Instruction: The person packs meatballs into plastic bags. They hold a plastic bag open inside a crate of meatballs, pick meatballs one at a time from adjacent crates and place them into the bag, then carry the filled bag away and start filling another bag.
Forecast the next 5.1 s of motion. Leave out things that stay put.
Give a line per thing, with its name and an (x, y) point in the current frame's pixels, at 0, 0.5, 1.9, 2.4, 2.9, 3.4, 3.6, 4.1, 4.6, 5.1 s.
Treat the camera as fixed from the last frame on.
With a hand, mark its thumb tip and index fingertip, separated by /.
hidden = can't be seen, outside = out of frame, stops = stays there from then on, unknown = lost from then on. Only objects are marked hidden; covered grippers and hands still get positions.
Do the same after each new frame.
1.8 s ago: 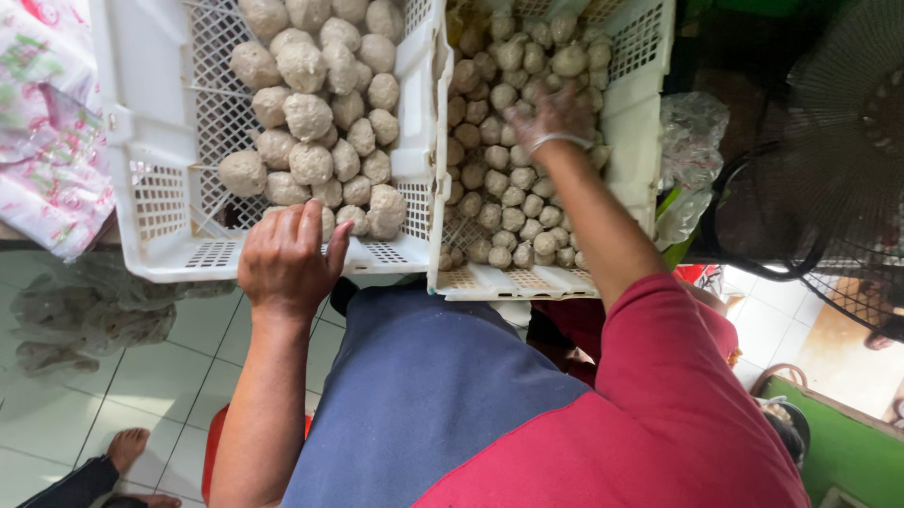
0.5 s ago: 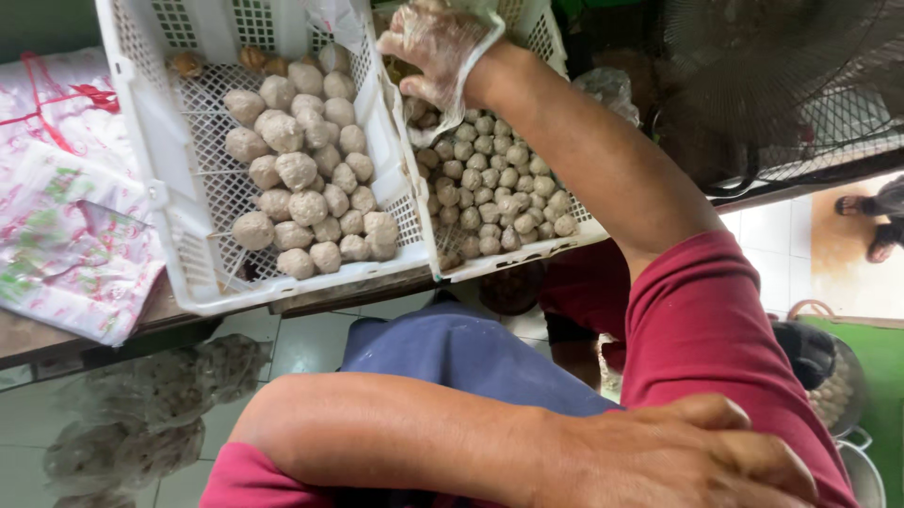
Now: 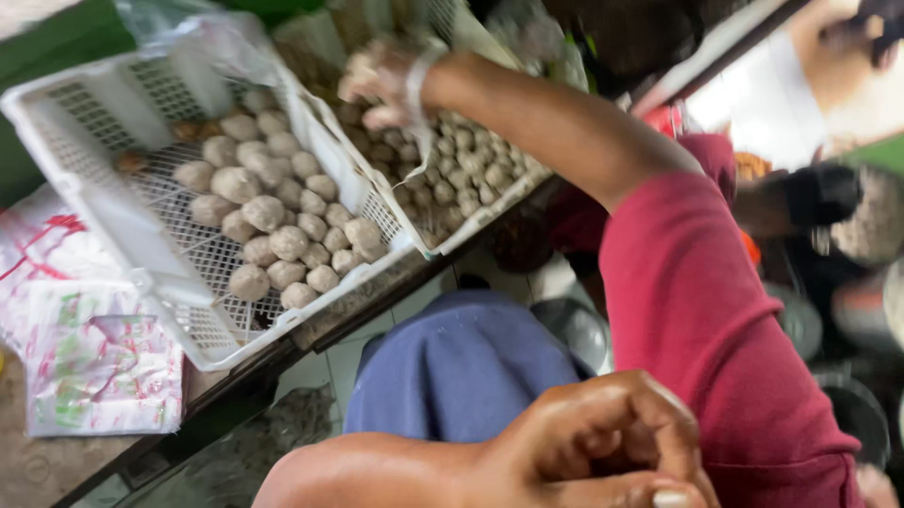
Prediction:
left hand: (663, 487)/(672, 469) (635, 461)/(680, 470) (229, 287)/(219, 293) (226, 287)/(218, 296) (233, 302)/(228, 304) (232, 280)/(222, 287) stops
right hand: (359, 125)/(337, 98) (293, 90)/(253, 54) (372, 120)/(372, 103) (428, 190)/(403, 179) (452, 161)/(435, 122) (428, 197)/(411, 168) (447, 236)/(429, 216) (443, 238)/(435, 231) (417, 246)/(390, 219) (425, 265)/(420, 259)

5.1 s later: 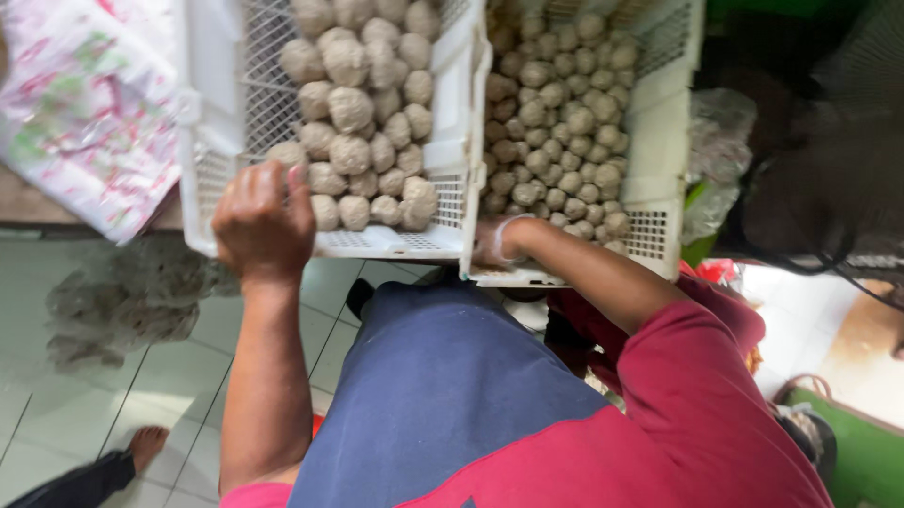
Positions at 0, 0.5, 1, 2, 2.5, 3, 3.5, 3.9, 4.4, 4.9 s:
left hand: (296, 171)/(281, 173) (297, 170)/(282, 175) (300, 169)/(286, 174) (242, 127)/(161, 61) (271, 139)/(214, 76) (258, 142)/(201, 77) (254, 142)/(199, 77) (253, 149)/(224, 102) (249, 146)/(226, 102) (244, 149)/(229, 104)
right hand: (464, 265)/(461, 250) (481, 210)/(480, 214) (505, 163)/(502, 149) (349, 103)/(369, 23) (297, 52)/(319, 6) (362, 60)/(396, 12) (347, 65)/(363, 29) (363, 158)/(362, 126) (341, 83)/(347, 41) (481, 177)/(486, 176)

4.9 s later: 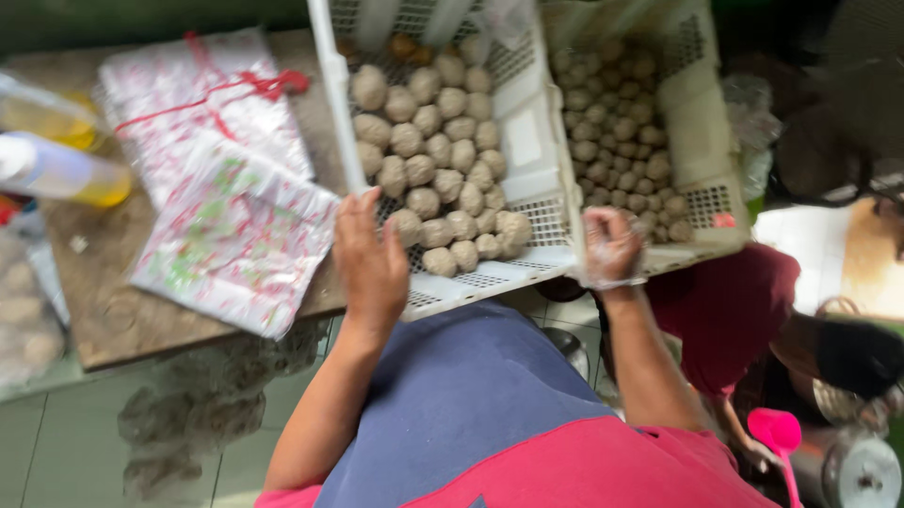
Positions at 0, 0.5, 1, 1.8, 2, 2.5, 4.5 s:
clear plastic bag of meatballs: (294, 350) (294, 350) (294, 350) (294, 350) (294, 350) (294, 350) (216, 396)
left hand: (391, 223)/(375, 189) (391, 232)/(375, 198) (367, 223)/(341, 208) (373, 249)/(341, 240) (374, 247)/(337, 240) (374, 263)/(335, 271) (226, 414)/(232, 407)
right hand: (573, 195)/(577, 193) (537, 253)/(543, 242) (554, 228)/(557, 222) (563, 157)/(565, 151) (558, 160)/(560, 154) (545, 176)/(537, 151) (526, 249)/(528, 233)

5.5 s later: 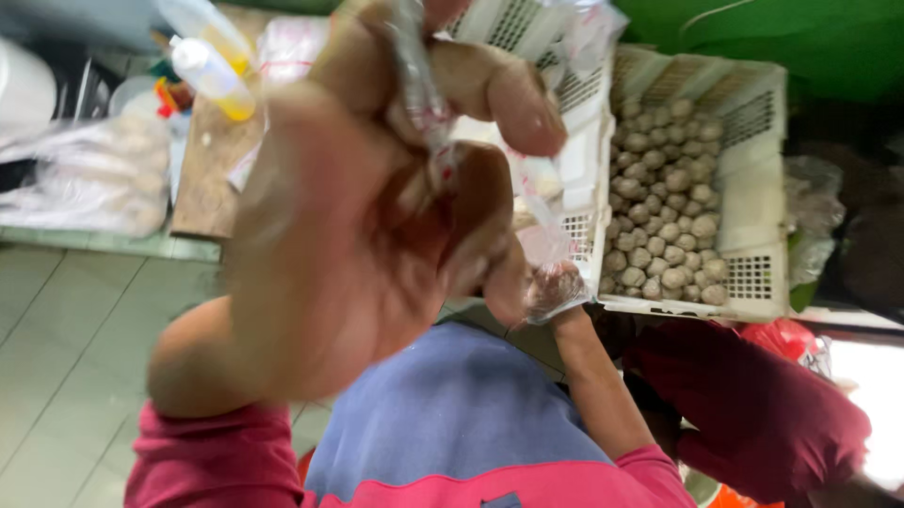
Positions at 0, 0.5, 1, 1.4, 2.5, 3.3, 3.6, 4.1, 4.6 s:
clear plastic bag of meatballs: (516, 198) (510, 194) (496, 215) (481, 231) (499, 221) stops
left hand: (254, 191)/(405, 68) (466, 209)/(515, 199) (470, 219)/(458, 193) (447, 223)/(451, 223) (458, 206)/(469, 201) (453, 203)/(464, 199) stops
right hand: (500, 279)/(521, 249) (514, 255)/(503, 236) (541, 264)/(547, 218) (599, 250)/(594, 236) (589, 206)/(588, 209) (528, 228)/(511, 231) (546, 212)/(536, 206) (584, 177)/(588, 175) (515, 221)/(505, 203)

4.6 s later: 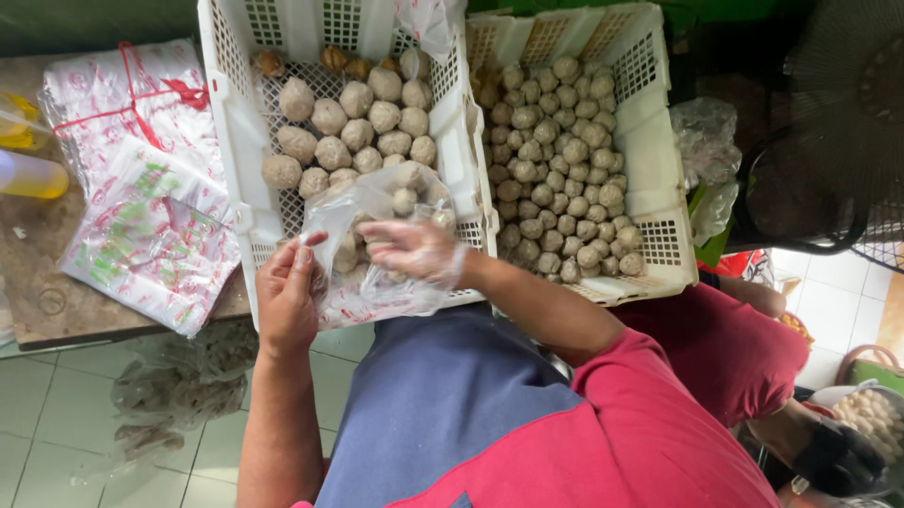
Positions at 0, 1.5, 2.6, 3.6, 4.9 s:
left hand: (310, 250)/(324, 236) (311, 270)/(307, 245) (320, 264)/(320, 234) (313, 265)/(313, 237) (320, 270)/(317, 239)
right hand: (395, 241)/(382, 222) (486, 114)/(485, 104) (470, 183)/(463, 186) (410, 248)/(398, 223) (521, 198)/(503, 178)

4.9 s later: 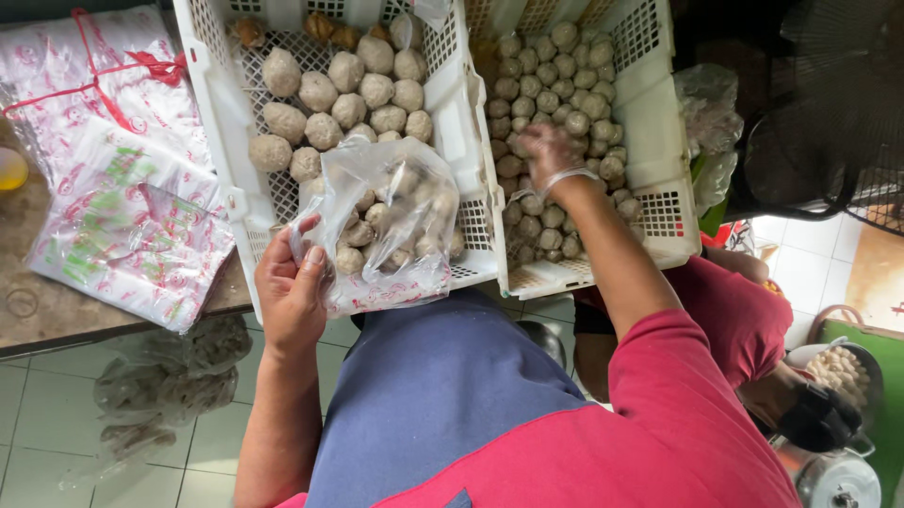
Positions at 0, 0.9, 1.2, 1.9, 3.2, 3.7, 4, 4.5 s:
small grey meatball: hidden hidden hidden hidden hidden (476, 195) (351, 203) hidden
left hand: (319, 253)/(313, 220) (318, 259)/(308, 223) (318, 257)/(308, 222) (310, 254)/(295, 218) (308, 260)/(291, 221) (311, 254)/(293, 215) (306, 251)/(286, 210) (343, 258)/(319, 215)
right hand: (520, 172)/(501, 151) (485, 180)/(480, 175) (510, 190)/(495, 176) (428, 196)/(414, 183) (483, 160)/(477, 161) (469, 194)/(447, 183) (365, 205)/(353, 177) (478, 228)/(485, 217)

